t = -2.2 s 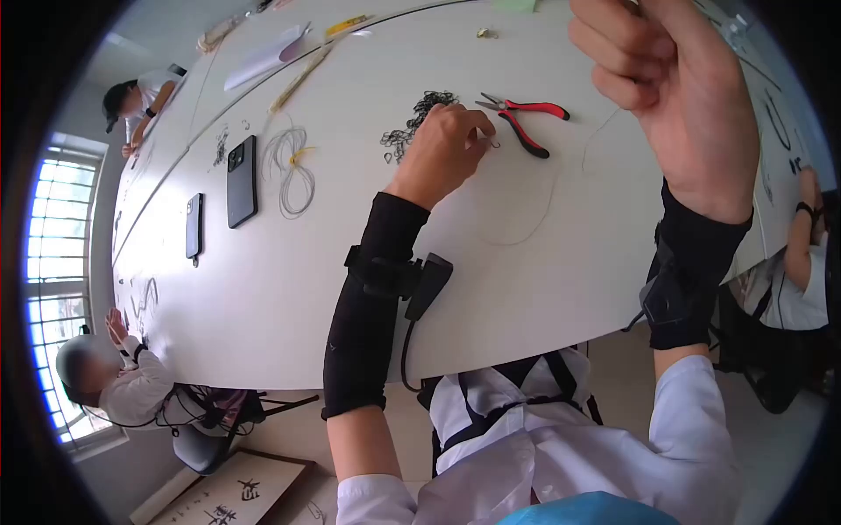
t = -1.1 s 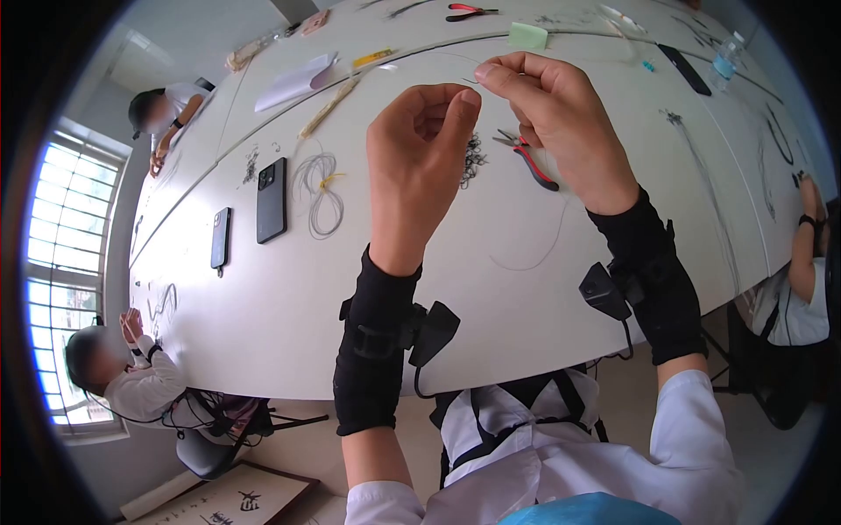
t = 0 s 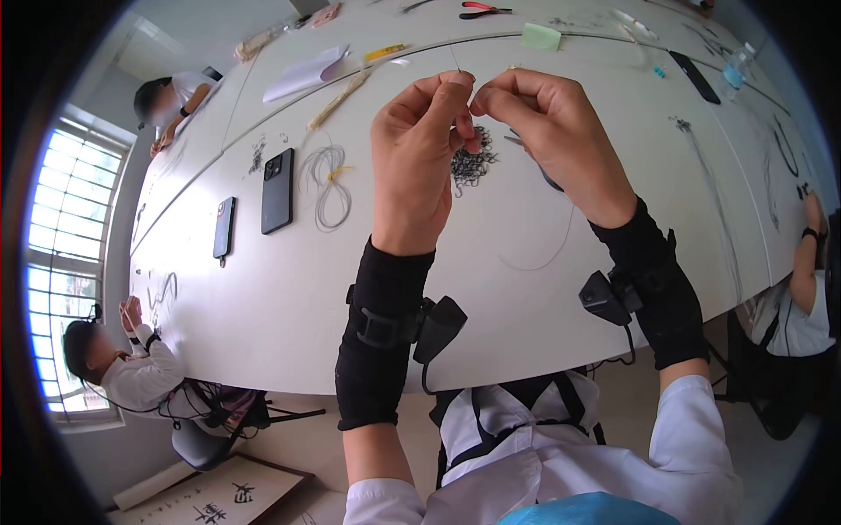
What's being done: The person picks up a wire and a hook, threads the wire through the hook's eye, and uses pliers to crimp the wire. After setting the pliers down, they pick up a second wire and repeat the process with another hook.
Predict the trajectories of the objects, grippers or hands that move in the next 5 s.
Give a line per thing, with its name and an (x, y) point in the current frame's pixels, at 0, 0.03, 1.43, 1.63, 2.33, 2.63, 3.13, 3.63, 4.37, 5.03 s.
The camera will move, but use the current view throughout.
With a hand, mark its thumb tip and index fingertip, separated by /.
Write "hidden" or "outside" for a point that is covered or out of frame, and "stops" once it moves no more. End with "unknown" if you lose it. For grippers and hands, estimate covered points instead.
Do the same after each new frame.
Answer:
thin gray wire: (569, 226) (569, 226) (567, 228) (567, 223) (442, 98) (483, 200) (436, 110) (491, 153) (467, 227) (491, 241)
left hand: (460, 81)/(473, 87) (458, 80)/(471, 87) (482, 95)/(481, 100) (482, 97)/(485, 105) (296, 179)/(295, 184) (347, 117)/(346, 114) (302, 108)/(313, 116) (471, 153)/(469, 145) (442, 146)/(443, 135) (454, 145)/(452, 135)
right hand: (487, 99)/(479, 113) (487, 101)/(480, 115) (494, 91)/(494, 87) (493, 90)/(487, 87) (671, 18)/(650, 7) (567, 40)/(540, 43) (620, 31)/(603, 32) (501, 128)/(507, 154) (480, 122)/(476, 140) (478, 117)/(475, 131)

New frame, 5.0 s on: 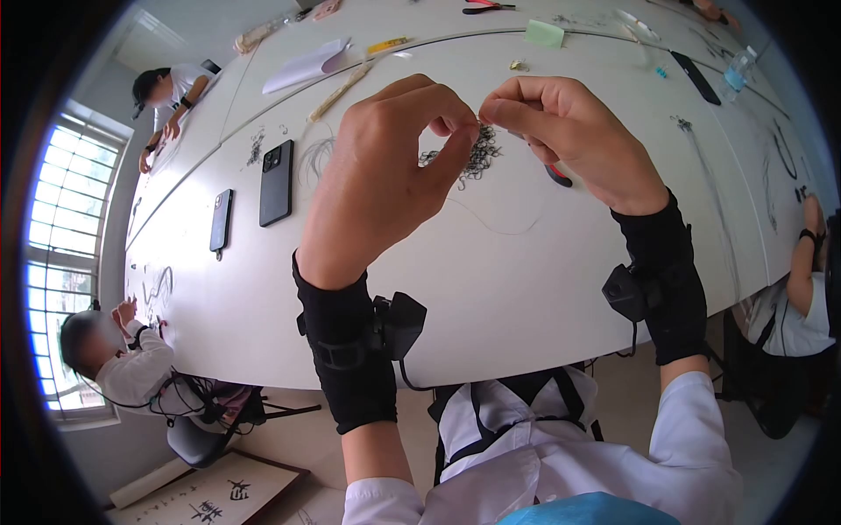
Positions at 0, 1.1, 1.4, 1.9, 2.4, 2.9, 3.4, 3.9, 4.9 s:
small black fishing hook: hidden hidden hidden hidden hidden hidden hidden (481, 106) (493, 80)
thin gray wire: (499, 231) (504, 225) (509, 229) (512, 234) (514, 230) (514, 226) (516, 237) (521, 237) (515, 219)
left hand: (464, 134)/(462, 124) (456, 126)/(451, 117) (456, 130)/(453, 121) (469, 133)/(461, 122) (460, 132)/(458, 124) (458, 121)/(463, 102) (467, 133)/(464, 121) (468, 122)/(468, 110) (476, 94)/(476, 81)
right hand: (488, 106)/(483, 122) (487, 111)/(495, 125) (484, 120)/(491, 127) (488, 122)/(494, 128) (484, 120)/(490, 137) (492, 124)/(489, 136) (493, 120)/(492, 132) (493, 106)/(488, 119) (500, 83)/(487, 85)

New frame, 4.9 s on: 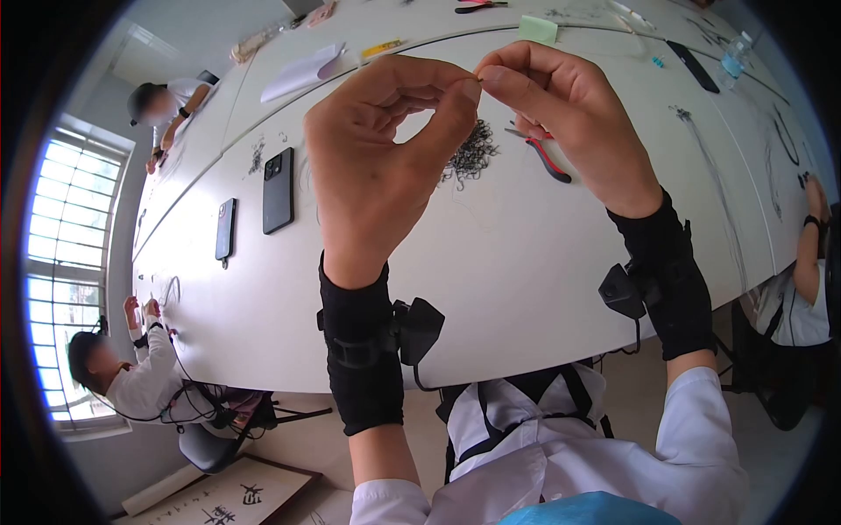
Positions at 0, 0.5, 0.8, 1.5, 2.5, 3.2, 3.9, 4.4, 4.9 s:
small black fishing hook: (480, 80) (485, 89) (501, 93) (509, 95) (480, 73) (479, 71) (489, 79) (463, 61) (509, 98)
thin gray wire: (510, 220) (505, 220) (506, 217) (506, 215) (501, 211) (510, 208) (515, 206) (502, 207) (515, 190)
left hand: (463, 95)/(462, 81) (469, 98)/(466, 86) (483, 104)/(482, 91) (491, 103)/(488, 94) (467, 85)/(462, 82) (473, 89)/(462, 74) (482, 93)/(472, 80) (455, 77)/(451, 77) (496, 111)/(487, 101)
right hand: (486, 83)/(475, 85) (493, 89)/(497, 81) (505, 80)/(501, 80) (509, 76)/(511, 78) (496, 104)/(502, 96) (490, 95)/(481, 97) (506, 70)/(492, 84) (487, 81)/(480, 87) (508, 78)/(504, 79)

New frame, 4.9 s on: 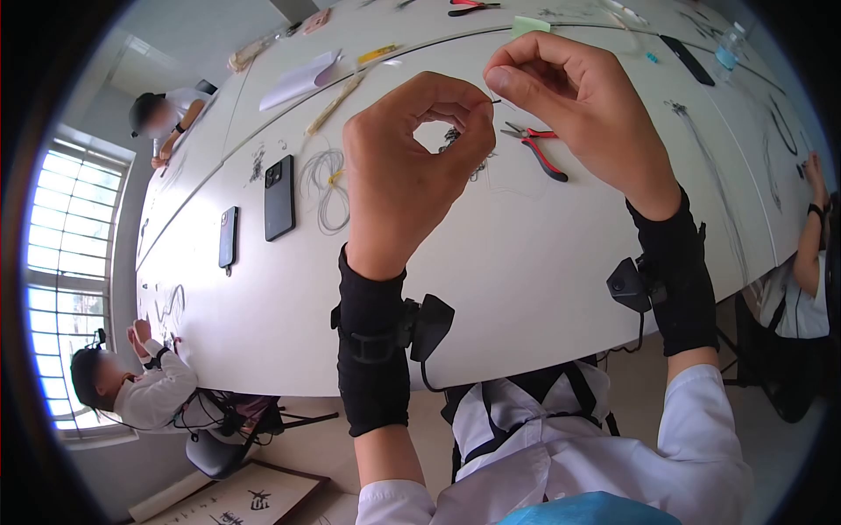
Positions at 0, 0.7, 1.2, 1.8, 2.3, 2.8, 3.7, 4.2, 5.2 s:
small black fishing hook: (497, 101) (495, 98) (504, 107) (482, 90) (463, 76) (474, 83) hidden hidden hidden
thin gray wire: (506, 190) (497, 181) (497, 177) (517, 199) (521, 199) (522, 190) (455, 81) (426, 102) (415, 105)
red and black pliers: (539, 143) (539, 143) (539, 143) (539, 143) (539, 143) (539, 143) (539, 143) (539, 143) (466, 89)
left hand: (485, 114)/(476, 105) (485, 113)/(477, 103) (491, 122)/(485, 115) (485, 120)/(476, 114) (456, 93)/(448, 89) (469, 95)/(458, 82) (413, 88)/(432, 83) (389, 79)/(399, 73) (382, 70)/(390, 71)
right hand: (495, 82)/(492, 83) (494, 84)/(493, 82) (504, 83)/(503, 81) (496, 105)/(497, 101) (482, 89)/(470, 89) (491, 83)/(487, 101) (486, 84)/(476, 99) (540, 128)/(568, 110) (472, 94)/(478, 101)

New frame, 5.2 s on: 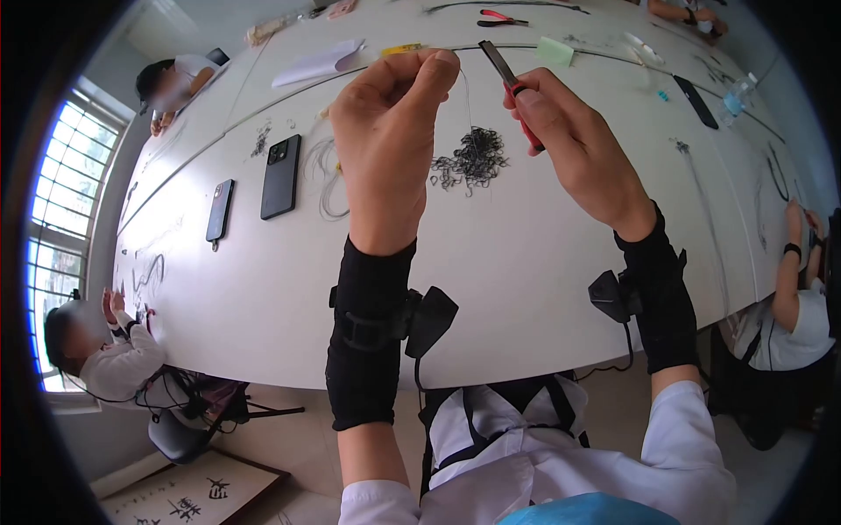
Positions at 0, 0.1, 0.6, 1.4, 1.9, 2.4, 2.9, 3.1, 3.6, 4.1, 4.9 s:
small black fishing hook: hidden hidden hidden hidden hidden hidden (497, 63) (508, 67) (479, 66) (444, 39) (444, 40)
thin gray wire: (468, 98) (469, 101) (474, 104) (567, 74) (574, 76) (475, 68) (525, 169) (532, 167) (509, 109) (463, 94) (464, 102)
red and black pliers: (516, 94) (509, 92) (513, 95) (755, 100) (722, 131) (535, 45) (546, 53) (553, 53) (558, 55) (504, 94) (496, 96)
left hand: (448, 57)/(448, 61) (452, 56)/(448, 60) (454, 62)/(452, 62) (403, 72)/(408, 79) (409, 61)/(411, 68) (461, 56)/(464, 62) (482, 72)/(492, 68) (486, 72)/(494, 49) (461, 75)/(457, 66) (432, 57)/(427, 48) (441, 56)/(428, 45)
right hand: (524, 100)/(520, 109) (515, 106)/(509, 109) (513, 111)/(518, 116) (760, 79)/(746, 87) (715, 124)/(724, 144) (497, 71)/(508, 70) (524, 66)/(513, 75) (544, 66)/(520, 76) (555, 36)/(528, 69) (497, 94)/(496, 134) (484, 105)/(497, 143)

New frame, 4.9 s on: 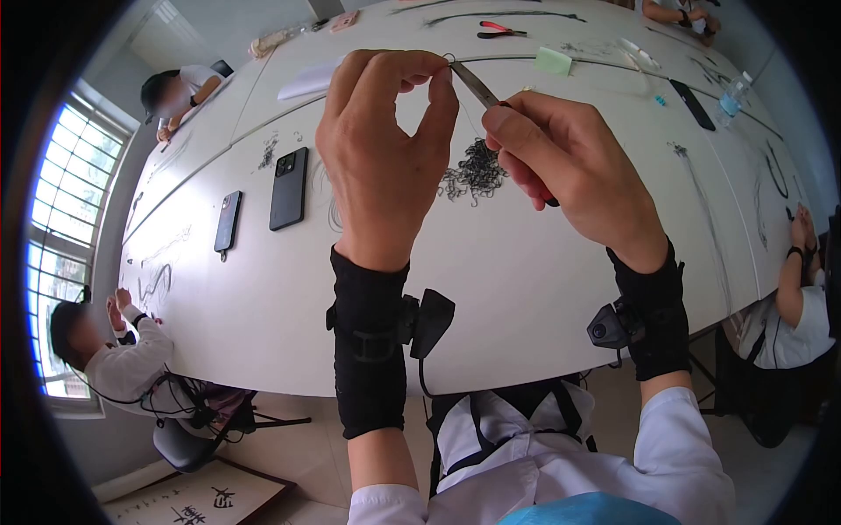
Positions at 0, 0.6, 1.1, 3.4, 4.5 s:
red and black pliers: (499, 113) (500, 112) (499, 111) hidden (680, 130)
left hand: (447, 75)/(435, 65) (442, 75)/(435, 70) (445, 74)/(430, 65) (322, 64)/(318, 45) (324, 49)/(323, 36)

